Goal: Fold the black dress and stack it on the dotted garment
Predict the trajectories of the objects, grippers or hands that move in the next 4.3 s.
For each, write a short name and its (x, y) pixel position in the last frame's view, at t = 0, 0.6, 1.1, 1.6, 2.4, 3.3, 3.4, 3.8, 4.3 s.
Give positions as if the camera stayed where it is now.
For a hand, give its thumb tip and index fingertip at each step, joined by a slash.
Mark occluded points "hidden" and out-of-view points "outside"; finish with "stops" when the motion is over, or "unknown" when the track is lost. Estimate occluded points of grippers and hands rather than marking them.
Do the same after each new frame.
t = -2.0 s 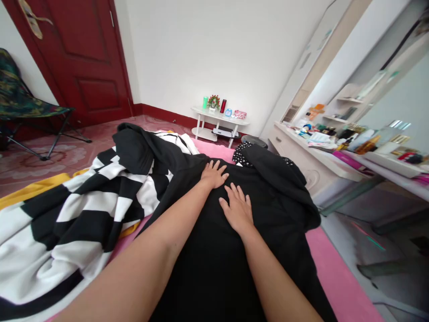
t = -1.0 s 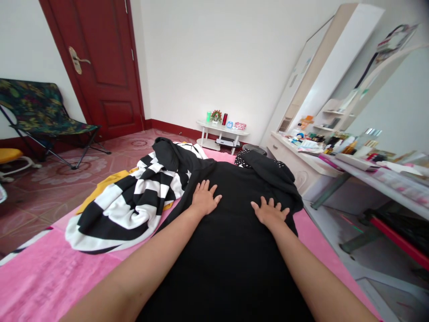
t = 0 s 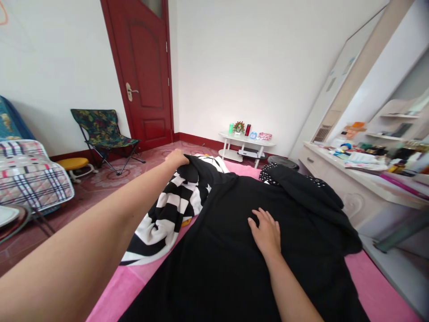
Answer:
black long-sleeved dress: (238, 249) (246, 257) (246, 263) (249, 268) (273, 262) (271, 245) (273, 245) (272, 242) (272, 240)
left hand: (189, 163)/(182, 155) (257, 171)/(274, 176) (190, 252)/(197, 228) (186, 298)/(184, 280) outside (254, 216)/(249, 201) (255, 216)/(251, 201) (255, 216)/(253, 204) (255, 219)/(257, 208)
right hand: (252, 218)/(253, 211) (242, 224)/(237, 222) (245, 222)/(241, 210) (255, 210)/(261, 198) (265, 208)/(271, 198) (282, 203)/(286, 205) (294, 194)/(301, 195) (284, 187)/(281, 185) (260, 186)/(264, 187)

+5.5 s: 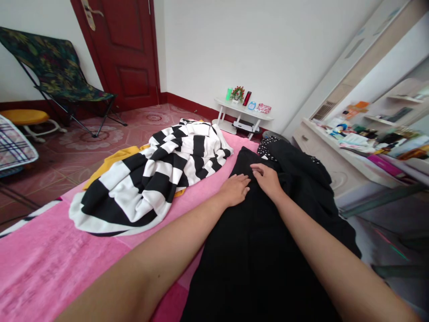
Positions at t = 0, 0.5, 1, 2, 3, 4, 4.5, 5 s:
black long-sleeved dress: (261, 234) (259, 247) (264, 252) (260, 237) (270, 226) (273, 246) (267, 250) (279, 251)
left hand: (249, 188)/(251, 180) (250, 207)/(250, 199) (239, 301)/(255, 291) (260, 188)/(265, 177) (258, 194)/(265, 186) (249, 184)/(258, 181) (240, 170)/(242, 167) unknown
right hand: (255, 172)/(250, 167) (262, 190)/(259, 192) (257, 185)/(259, 192) (264, 188)/(265, 188) (328, 192)/(334, 192) (334, 208)/(321, 207) (277, 311)/(271, 253) (272, 302)/(252, 269)

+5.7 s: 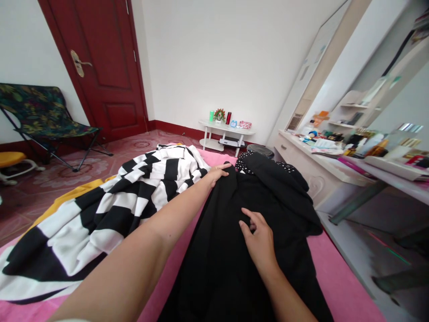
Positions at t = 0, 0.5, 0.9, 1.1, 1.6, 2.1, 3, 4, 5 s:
black long-sleeved dress: (241, 241) (240, 243) (240, 249) (239, 261) (246, 286) (243, 280) (247, 271) (252, 240) (244, 319)
left hand: (228, 175)/(230, 164) (227, 179)/(235, 171) (230, 197)/(233, 191) (224, 241)/(230, 215) outside (179, 302)/(184, 273) (223, 314)/(230, 292) (246, 218)/(246, 201) (239, 216)/(250, 211)
right hand: (244, 220)/(242, 209) (249, 226)/(246, 221) (248, 225)/(246, 222) (248, 225)/(246, 222) (247, 225)/(246, 221) (251, 225)/(249, 220) (251, 225)/(248, 220) (261, 193)/(260, 181) (287, 266)/(273, 241)

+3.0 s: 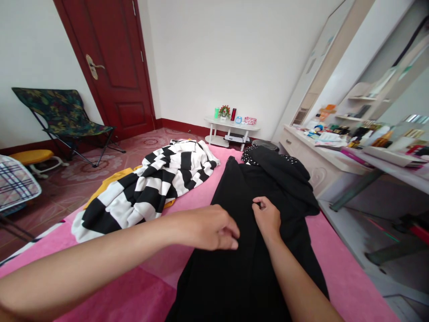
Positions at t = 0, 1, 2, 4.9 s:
black long-sleeved dress: (253, 234) (257, 219) (251, 262) (242, 245)
left hand: (237, 248)/(241, 240) (252, 200)/(252, 187) (246, 197)/(255, 193) (238, 158)/(245, 158)
right hand: (256, 205)/(254, 202) (265, 181)/(264, 171) (283, 221)/(273, 207) unknown

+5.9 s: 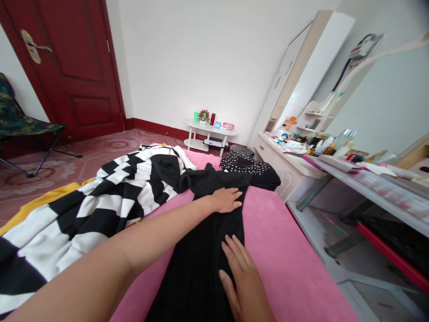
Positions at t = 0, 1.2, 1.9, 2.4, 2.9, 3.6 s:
black long-sleeved dress: (208, 241) (207, 293) (211, 282) (213, 261) (215, 241) (211, 231)
right hand: (223, 272)/(221, 245) outside unknown

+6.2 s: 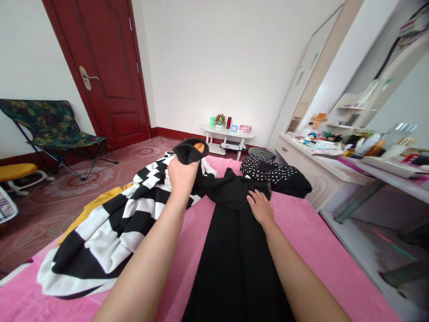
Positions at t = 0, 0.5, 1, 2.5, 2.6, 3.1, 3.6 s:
black long-sleeved dress: (236, 246) (251, 267) (252, 292) (246, 241) (247, 239) (244, 236) (244, 260)
left hand: (200, 154)/(194, 154) outside outside (241, 224)/(249, 230) (238, 224)/(246, 227) (229, 215)/(237, 197) (243, 213)/(242, 199)

